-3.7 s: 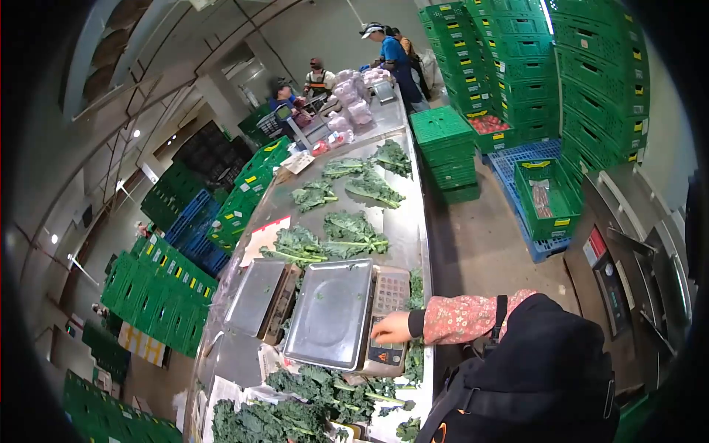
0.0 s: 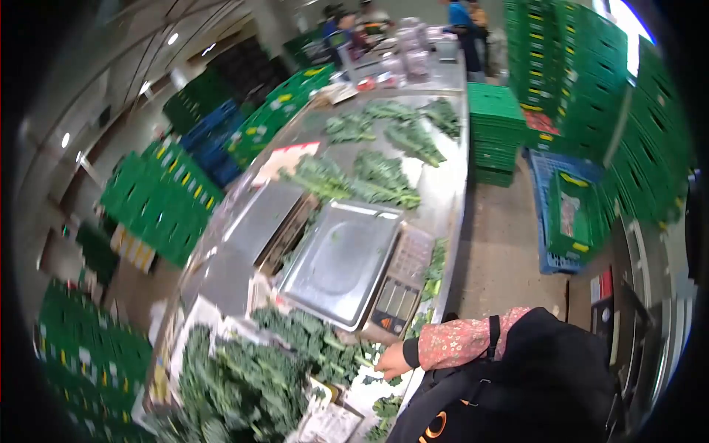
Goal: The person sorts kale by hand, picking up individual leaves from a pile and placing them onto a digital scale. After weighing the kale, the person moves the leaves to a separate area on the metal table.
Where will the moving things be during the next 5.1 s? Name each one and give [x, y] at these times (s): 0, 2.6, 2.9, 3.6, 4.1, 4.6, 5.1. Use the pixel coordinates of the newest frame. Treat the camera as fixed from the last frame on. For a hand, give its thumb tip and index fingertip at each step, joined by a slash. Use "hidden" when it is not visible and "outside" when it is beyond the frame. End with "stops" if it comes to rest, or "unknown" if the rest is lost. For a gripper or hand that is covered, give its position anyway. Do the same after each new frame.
frilly kale leaf: hidden hidden [182, 355] [227, 350] [243, 436] hidden hidden

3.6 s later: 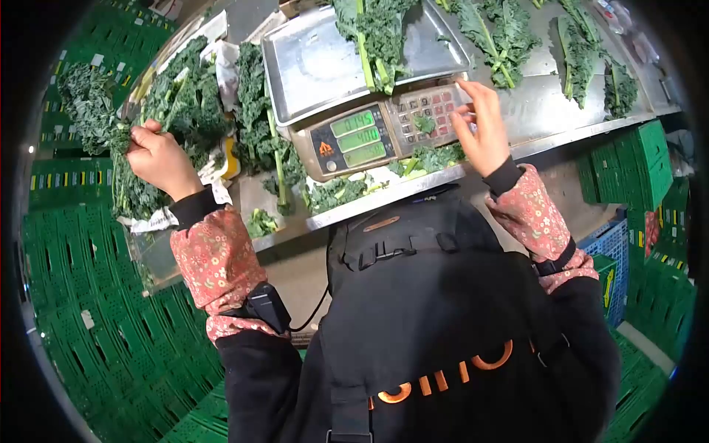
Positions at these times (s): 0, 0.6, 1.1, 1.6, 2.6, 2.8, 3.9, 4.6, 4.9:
frilly kale leaf: [91, 105] [115, 177] hidden hidden hidden hidden hidden hidden hidden
left hand: [137, 128]/[159, 127] [173, 188]/[176, 195] unknown
right hand: [457, 116]/[462, 83] [430, 130]/[422, 115] unknown

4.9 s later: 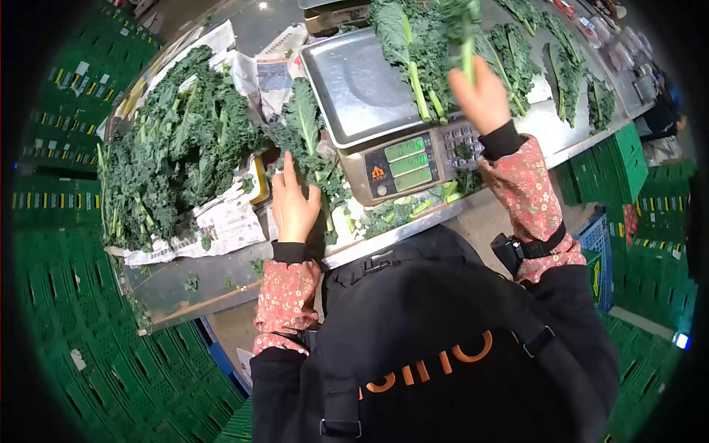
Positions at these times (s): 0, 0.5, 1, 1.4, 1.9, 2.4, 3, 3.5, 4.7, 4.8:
long-stemmed kale leaf: [403, 47] [394, 42] [384, 38] [375, 34] [379, 17] [368, 25] [341, 56] stops
narrow curly kale leaf: [434, 61] [434, 61] [434, 61] [458, 47] [452, 33] [439, 55] stops
dark curly kale leaf: hidden hidden hidden hidden hidden hidden [371, 50] outside hidden hidden
broad kale leaf with pale stem: [465, 22] [403, 50] [403, 50] [403, 50] [403, 50] [403, 39] [390, 37] [392, 47] stops
left hand: [309, 185]/[289, 154] [307, 183]/[286, 152] [348, 123]/[338, 97] [396, 71]/[389, 66] [411, 86]/[388, 56] [378, 65]/[379, 78] [370, 83]/[355, 83] [276, 60]/[264, 56] [292, 212]/[279, 197] [292, 210]/[279, 196]
right hand: [452, 74]/[462, 74] [442, 95]/[459, 98] [451, 97]/[467, 86] [460, 89]/[463, 91] [442, 96]/[450, 80] [411, 95]/[422, 86] [422, 93]/[430, 86] [440, 51]/[444, 41] [386, 5]/[388, 5] outside

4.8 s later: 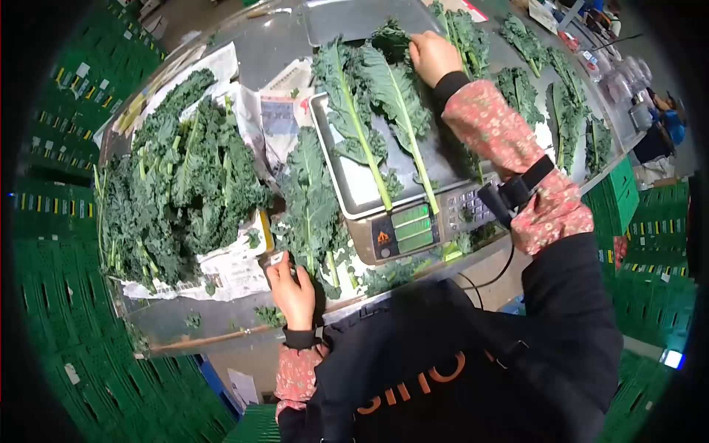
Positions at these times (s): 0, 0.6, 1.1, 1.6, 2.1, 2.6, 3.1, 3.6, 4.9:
small torn kale piece: [390, 41] [369, 54] [284, 282] [284, 282] [284, 282] [300, 302] [379, 144] [414, 155] [442, 81]
left hand: [299, 270]/[286, 255] [290, 267]/[277, 253] [234, 289]/[218, 278] [275, 281]/[260, 268] [268, 309]/[260, 298] [272, 316]/[264, 302] [272, 298]/[271, 275] [283, 289]/[283, 268] [366, 245]/[362, 220]
right hand: [411, 46]/[414, 48] [405, 40]/[404, 39] [436, 97]/[446, 71] [431, 242]/[423, 228] [362, 292]/[351, 284] [328, 306]/[295, 294] [395, 147]/[427, 132] [452, 127]/[456, 106] [452, 128]/[470, 93]

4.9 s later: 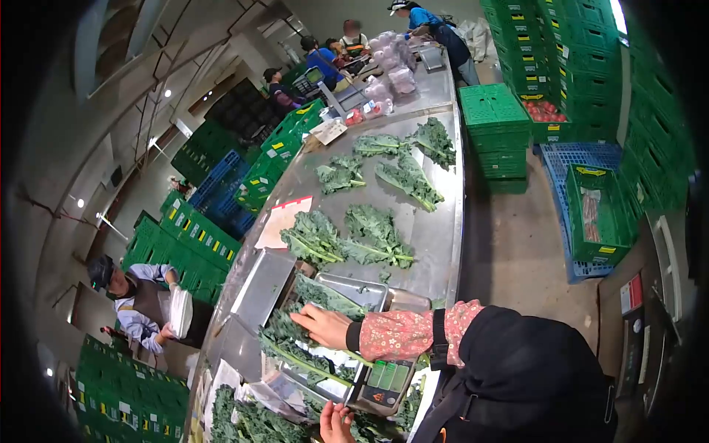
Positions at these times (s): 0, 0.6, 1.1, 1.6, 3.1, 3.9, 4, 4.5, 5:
long-stemmed kale leaf: [294, 357] [294, 357] [294, 357] [294, 357] [294, 357] [289, 347] [289, 347] [288, 344] [269, 333]
broad kale leaf with pale stem: [314, 332] [314, 332] [314, 332] [314, 332] [314, 332] [303, 329] [307, 326] [309, 325] [276, 320]
small torn kale piece: [286, 327] outside outside outside hidden hidden hidden hidden hidden
left hand: [336, 414]/[331, 405] outside outside [361, 442]/[341, 433] outside/[314, 439] [332, 368]/[300, 363] [331, 368]/[301, 363] [311, 353]/[304, 354] [300, 339]/[302, 335]
right hand: [314, 335]/[296, 319] [357, 347]/[343, 342] [405, 405]/[399, 405] [410, 405]/[401, 407] [345, 301]/[337, 280] [340, 347]/[321, 324] [343, 356]/[324, 336] [321, 346]/[328, 320] [306, 345]/[306, 325]

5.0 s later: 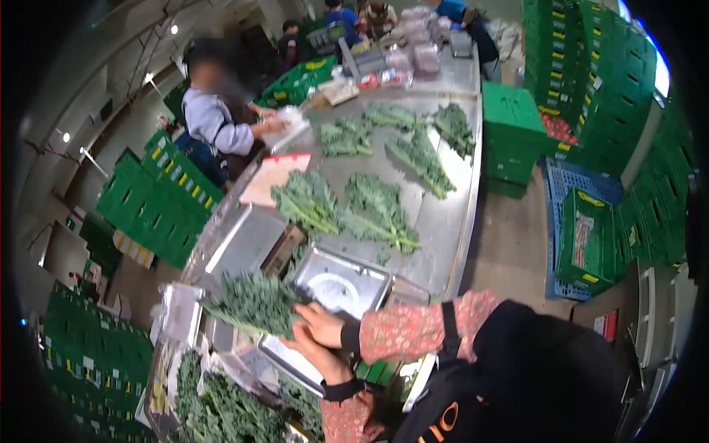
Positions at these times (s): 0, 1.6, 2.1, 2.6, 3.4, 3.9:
long-stemmed kale leaf: [253, 310] hidden [281, 164] [281, 164] [281, 164] hidden
broad kale leaf with pale stem: [264, 297] hidden [283, 160] [283, 160] [283, 160] hidden
flat kale leaf with green stem: hidden hidden hidden hidden [282, 427] [298, 395]

